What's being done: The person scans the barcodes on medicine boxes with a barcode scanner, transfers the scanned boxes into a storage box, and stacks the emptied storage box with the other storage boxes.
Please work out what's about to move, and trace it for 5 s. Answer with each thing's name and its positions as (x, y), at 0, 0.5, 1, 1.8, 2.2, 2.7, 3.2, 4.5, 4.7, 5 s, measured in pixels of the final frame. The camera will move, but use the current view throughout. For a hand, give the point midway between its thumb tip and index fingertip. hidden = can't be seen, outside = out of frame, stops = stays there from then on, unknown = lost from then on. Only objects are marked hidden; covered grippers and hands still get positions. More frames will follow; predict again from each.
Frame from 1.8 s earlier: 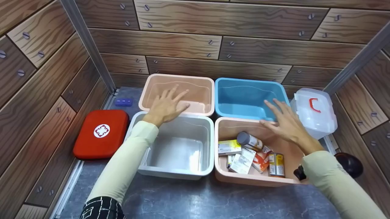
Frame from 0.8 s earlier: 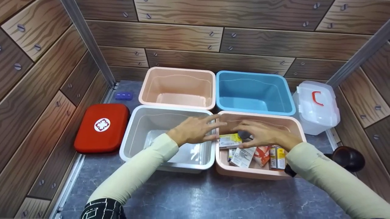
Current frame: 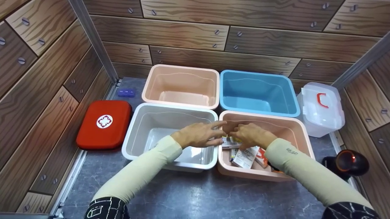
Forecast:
yellow and white medicine box: (232, 143) (231, 142) (240, 132) (294, 115) (324, 123) (328, 143) (322, 150) (325, 154) stops
right hand: (239, 146) (242, 144) (251, 136) (302, 118) (326, 125) (330, 144) (325, 154) (326, 157) stops

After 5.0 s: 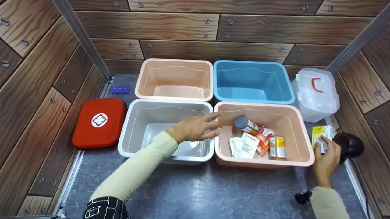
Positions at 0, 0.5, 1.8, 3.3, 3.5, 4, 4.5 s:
yellow and white medicine box: (322, 137) (319, 141) (320, 138) (249, 79) (241, 86) (230, 96) (230, 96)
right hand: (321, 142) (320, 145) (324, 141) (257, 83) (250, 90) (254, 89) (245, 99)

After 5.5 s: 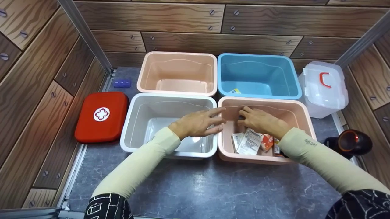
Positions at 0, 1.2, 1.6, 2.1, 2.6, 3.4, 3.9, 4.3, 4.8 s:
gray-capped medicine bottle: hidden (279, 105) (307, 104) (331, 112) (326, 130) (325, 139) (325, 139) (327, 135) (329, 138)
right hand: (249, 127) (284, 108) (315, 104) (335, 115) (331, 131) (331, 140) (326, 140) (327, 136) (332, 139)

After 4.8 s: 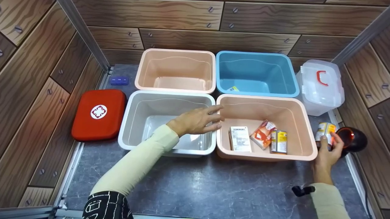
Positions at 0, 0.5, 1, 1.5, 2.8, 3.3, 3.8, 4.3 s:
gray-capped medicine bottle: (325, 135) (323, 137) (318, 134) (322, 128) (240, 64) (204, 66) (196, 70) (174, 79)
right hand: (328, 136) (331, 140) (326, 140) (332, 129) (244, 65) (209, 70) (201, 68) (222, 73)

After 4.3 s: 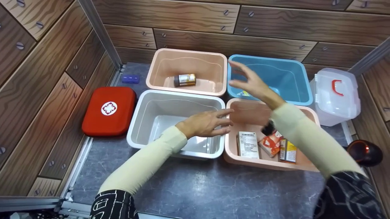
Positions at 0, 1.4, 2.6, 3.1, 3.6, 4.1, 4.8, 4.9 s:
white medicine box: (248, 145) (250, 142) (319, 109) (340, 119) (336, 131) (335, 135) (346, 136) (345, 136)
right hand: (234, 77) (250, 137) (330, 114) (346, 127) (339, 136) (335, 141) (342, 141) (342, 139)

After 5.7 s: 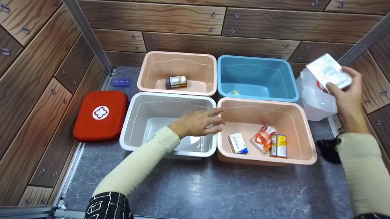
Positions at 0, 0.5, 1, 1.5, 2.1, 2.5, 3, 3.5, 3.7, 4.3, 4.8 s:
white medicine box: (328, 73) (274, 69) (250, 80) (248, 87) (252, 89) stops
small white and blue medicine box: (238, 144) (238, 144) (238, 144) (238, 144) (238, 144) (238, 144) (238, 144) (239, 145) (239, 145) (235, 140) (238, 130)
right hand: (335, 81) (282, 74) (258, 82) (260, 82) (249, 90) (241, 113) (237, 136) (241, 143) (240, 140) (236, 140) (244, 131)

